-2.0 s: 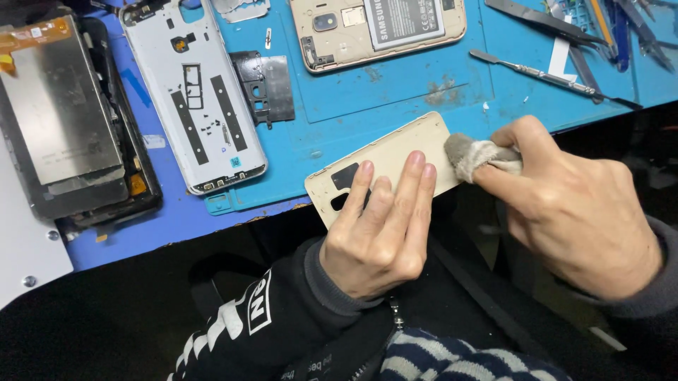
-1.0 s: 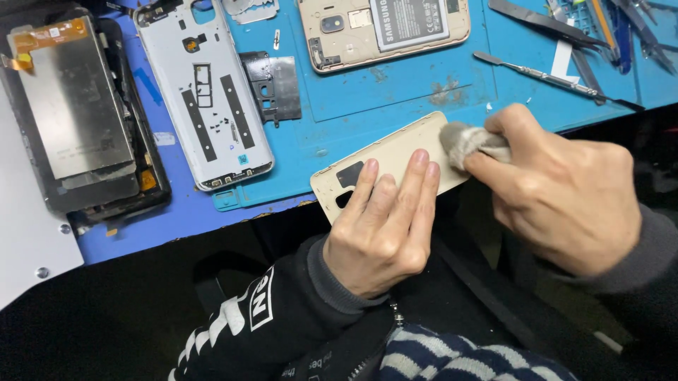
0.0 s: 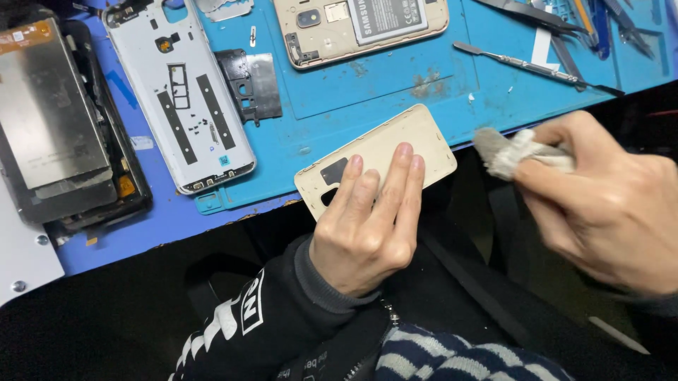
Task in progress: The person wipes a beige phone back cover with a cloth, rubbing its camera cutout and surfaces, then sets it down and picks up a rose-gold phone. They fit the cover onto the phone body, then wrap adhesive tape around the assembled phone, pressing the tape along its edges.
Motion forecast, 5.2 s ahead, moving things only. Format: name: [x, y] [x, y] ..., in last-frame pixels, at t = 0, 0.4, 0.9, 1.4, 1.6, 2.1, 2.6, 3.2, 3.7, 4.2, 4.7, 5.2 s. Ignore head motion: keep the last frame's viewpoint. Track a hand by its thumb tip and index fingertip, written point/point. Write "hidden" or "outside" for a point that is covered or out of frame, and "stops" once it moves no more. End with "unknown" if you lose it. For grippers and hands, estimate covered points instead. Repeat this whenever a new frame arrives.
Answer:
phone back cover, beige inside and rose-gold outside: [376, 167] [378, 166] [376, 168] [375, 164] [375, 166] [376, 168] [388, 176] [435, 183] [401, 203] [394, 184] stops
dirty off-white cloth: [514, 155] [508, 176] [494, 175] [484, 162] [480, 167] [484, 171] [496, 166] [446, 239] [507, 126] [467, 127] [414, 126] [416, 131]
left hand: [399, 187]/[415, 153] [402, 187]/[418, 152] [401, 184]/[416, 152] [401, 185]/[415, 153] [400, 185]/[414, 153] [398, 185]/[413, 153] [416, 205]/[426, 174] [420, 212]/[431, 176] [377, 217]/[395, 190] [372, 203]/[389, 181] [370, 206]/[388, 180] [370, 210]/[388, 184]
right hand: [520, 190]/[509, 175] [514, 210]/[499, 201] [505, 198]/[503, 177] [488, 185]/[475, 167] [484, 187]/[466, 170] [507, 188]/[489, 167] [491, 191]/[499, 165] [466, 236]/[477, 212] [510, 155]/[504, 138] [497, 143]/[472, 132] [452, 135]/[425, 127] [449, 144]/[427, 131]

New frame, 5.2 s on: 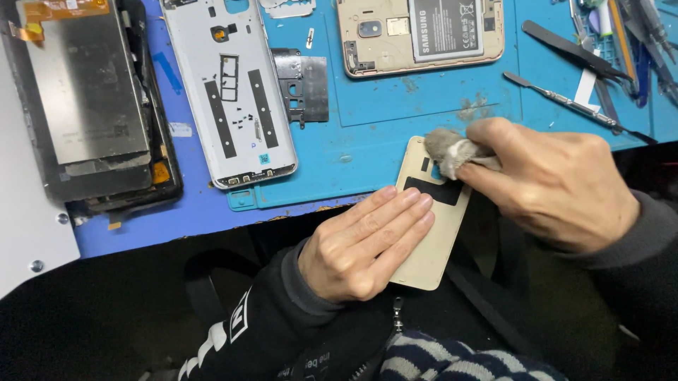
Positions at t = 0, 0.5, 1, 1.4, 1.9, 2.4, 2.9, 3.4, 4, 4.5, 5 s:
phone back cover, beige inside and rose-gold outside: [432, 214] [433, 215] [434, 217] [433, 218] [436, 219] [436, 222] [435, 220] [376, 204] [472, 197] [426, 146] [447, 186]
dirty off-white cloth: [456, 153] [443, 151] [451, 159] [446, 157] [455, 165] [455, 155] [487, 170] [627, 160] [571, 213] [509, 212] [459, 177]
left hand: [403, 232]/[427, 209] [405, 232]/[427, 211] [407, 232]/[429, 211] [407, 233]/[429, 212] [409, 237]/[431, 214] [412, 234]/[433, 215] [414, 234]/[434, 211] [388, 234]/[375, 191] [361, 264]/[421, 179] [414, 211]/[468, 88] [407, 235]/[440, 25]
right hand: [488, 172]/[467, 155] [481, 169]/[460, 160] [478, 172]/[459, 163] [488, 181]/[461, 164] [483, 180]/[463, 171] [494, 169]/[472, 156] [511, 204]/[510, 188] [574, 182]/[601, 144] [583, 140]/[539, 147] [479, 302]/[486, 224] [398, 347]/[431, 149]

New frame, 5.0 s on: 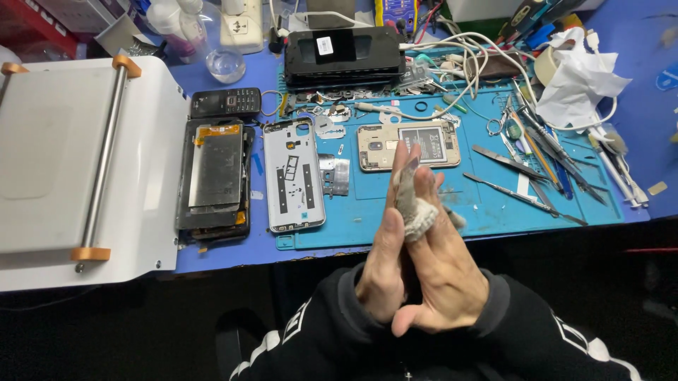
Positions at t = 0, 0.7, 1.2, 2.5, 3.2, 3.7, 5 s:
phone back cover, beige inside and rose-gold outside: [403, 201] [389, 238] [416, 233] [432, 223] [431, 209] [407, 143] [393, 138]
dirty off-white cloth: [418, 212] [535, 214] [617, 98] hidden hidden hidden hidden
left hand: [381, 210]/[396, 146] [358, 198]/[347, 144] [431, 210]/[419, 169] [361, 307]/[364, 304] [355, 301]/[361, 301] [334, 276]/[358, 248] [352, 162]/[342, 123]
right hand: [396, 332]/[404, 199] [522, 200]/[546, 174] [654, 95]/[677, 83] [464, 258]/[446, 194] [465, 240]/[440, 183] [436, 168]/[411, 131] [409, 164]/[392, 120]

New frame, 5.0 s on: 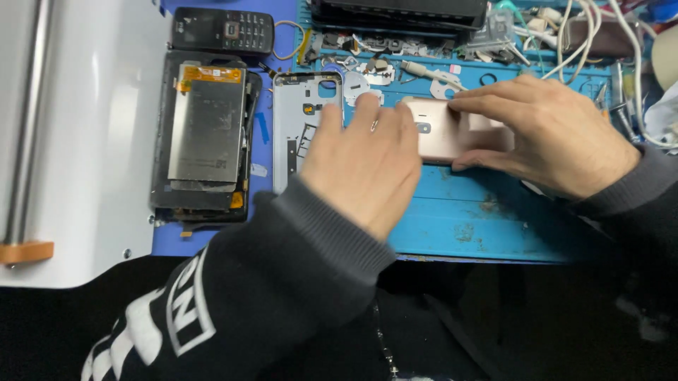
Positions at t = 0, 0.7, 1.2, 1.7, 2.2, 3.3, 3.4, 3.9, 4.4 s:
phone back cover, beige inside and rose-gold outside: [456, 131] [458, 128] [458, 127] [478, 106] [524, 151] [456, 258] [461, 261] [456, 272] [458, 298]
rose-gold Samsung phone body: [456, 133] [449, 127] [452, 127] [462, 133] [515, 137] [449, 237] [454, 240] [448, 252] [450, 273]
left hand: [400, 158]/[394, 103] [430, 160]/[434, 85] [428, 166]/[428, 77] [431, 165]/[449, 82] [458, 181]/[449, 123] [409, 215]/[418, 200] [401, 209]/[421, 200] [418, 221]/[427, 213] [451, 239]/[456, 235]
right hand: [465, 165]/[453, 103] [464, 156]/[459, 102] [460, 157]/[459, 96] [460, 127]/[452, 101] [558, 165]/[554, 156] [488, 253]/[496, 258] [492, 256]/[500, 259] [485, 267]/[491, 269] [475, 276]/[484, 281]

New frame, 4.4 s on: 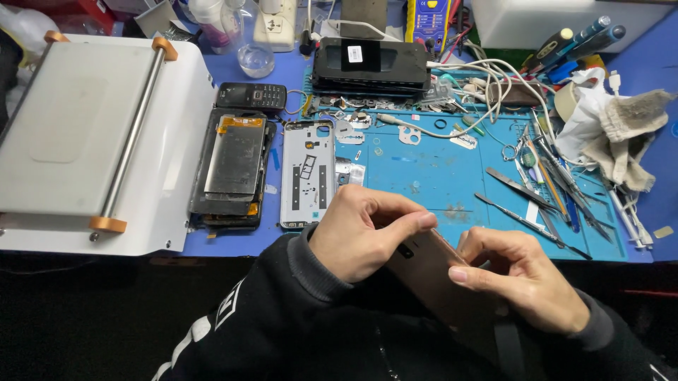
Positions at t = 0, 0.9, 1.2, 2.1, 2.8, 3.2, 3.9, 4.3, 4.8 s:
phone back cover, beige inside and rose-gold outside: [443, 284] [447, 218] [450, 205] [460, 172] [459, 182] [464, 190] [481, 202] [469, 270] [449, 223]
rose-gold Samsung phone body: [443, 284] [447, 218] [450, 205] [444, 211] [442, 207] [450, 221] [481, 202] [469, 270] [449, 223]
left hand: [427, 220]/[433, 221] [412, 220]/[415, 207] [393, 208]/[402, 191] [425, 183]/[429, 140] [433, 182]/[440, 165] [452, 199]/[434, 138] [430, 228]/[438, 205] [434, 265]/[431, 187] [424, 242]/[434, 228]
right hand: [459, 272]/[469, 280] [488, 210]/[487, 177] [494, 203]/[498, 188] [489, 196]/[485, 175] [477, 193]/[486, 181] [483, 203]/[492, 193] [551, 182]/[554, 182] [488, 253]/[472, 215] [491, 244]/[506, 231]

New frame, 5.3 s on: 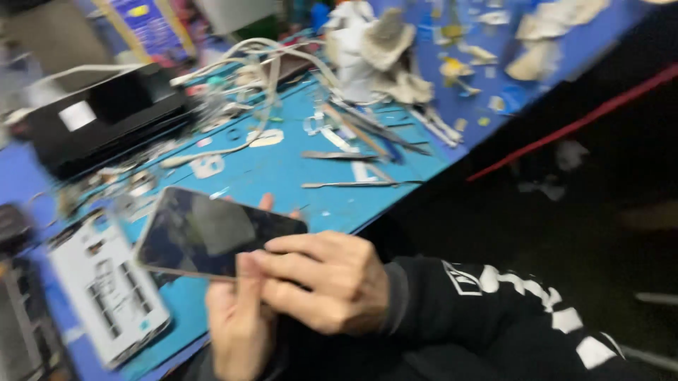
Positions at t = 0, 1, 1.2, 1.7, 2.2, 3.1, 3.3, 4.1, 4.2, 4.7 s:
rose-gold Samsung phone body: [217, 238] [264, 262] [248, 256] [235, 255] [197, 278] [223, 284] [222, 281] outside stops
roll of beige masking tape: [319, 53] [319, 53] [319, 53] [331, 31] [341, 13] outside [353, 75] [268, 217] [267, 221] [296, 235]
left hand: [253, 258]/[258, 213] [271, 278]/[242, 229] [265, 272]/[231, 221] [266, 271]/[213, 216] [251, 285]/[193, 221] [267, 288]/[215, 227] [267, 305]/[207, 247] [251, 270]/[203, 257] [249, 268]/[218, 268] [249, 263]/[221, 269]
right hand: [276, 296]/[261, 276] [545, 111]/[537, 106] [493, 153]/[490, 143] [305, 41]/[311, 31] [345, 22]/[378, 16] outside [348, 125]/[351, 83] [281, 265]/[269, 231] [278, 268]/[265, 239] [280, 282]/[261, 230]

